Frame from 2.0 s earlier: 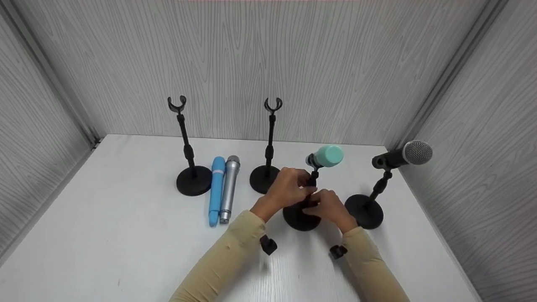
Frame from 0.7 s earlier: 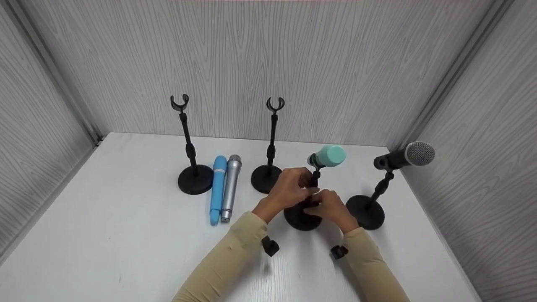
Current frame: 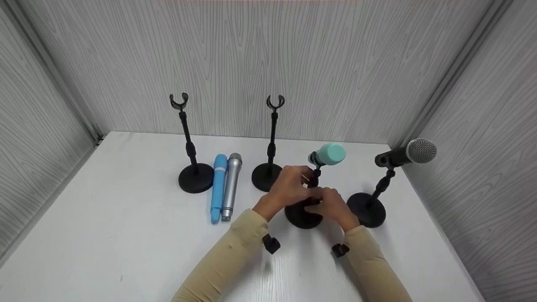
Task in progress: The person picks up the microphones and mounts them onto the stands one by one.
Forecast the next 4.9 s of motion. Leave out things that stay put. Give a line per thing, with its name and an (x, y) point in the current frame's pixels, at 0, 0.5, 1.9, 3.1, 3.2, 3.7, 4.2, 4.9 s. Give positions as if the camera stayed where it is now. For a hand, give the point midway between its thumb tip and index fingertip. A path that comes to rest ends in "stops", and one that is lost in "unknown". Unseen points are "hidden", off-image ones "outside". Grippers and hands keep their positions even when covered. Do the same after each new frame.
black stand with teal microphone: (315, 180) (314, 180) (314, 183) (328, 168) (330, 165) (334, 158) stops
left hand: (313, 180) (312, 179) (309, 187) (310, 199) (311, 196) (314, 186) (309, 183) (268, 174)
right hand: (303, 200) (301, 202) (304, 203) (317, 202) (318, 199) (321, 187) (323, 183) (289, 174)

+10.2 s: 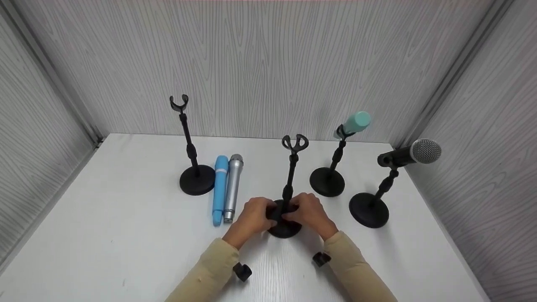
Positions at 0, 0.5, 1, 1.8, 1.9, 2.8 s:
silver microphone: (232, 188) (232, 188) (232, 188) (234, 188) (236, 188) (250, 173)
left hand: (273, 211) (273, 213) (269, 208) (239, 176) (238, 176) (246, 173)

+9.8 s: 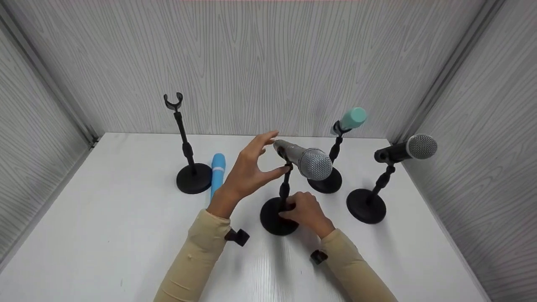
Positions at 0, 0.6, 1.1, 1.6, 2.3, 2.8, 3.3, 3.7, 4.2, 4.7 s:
left hand: (280, 147) (284, 186) stops

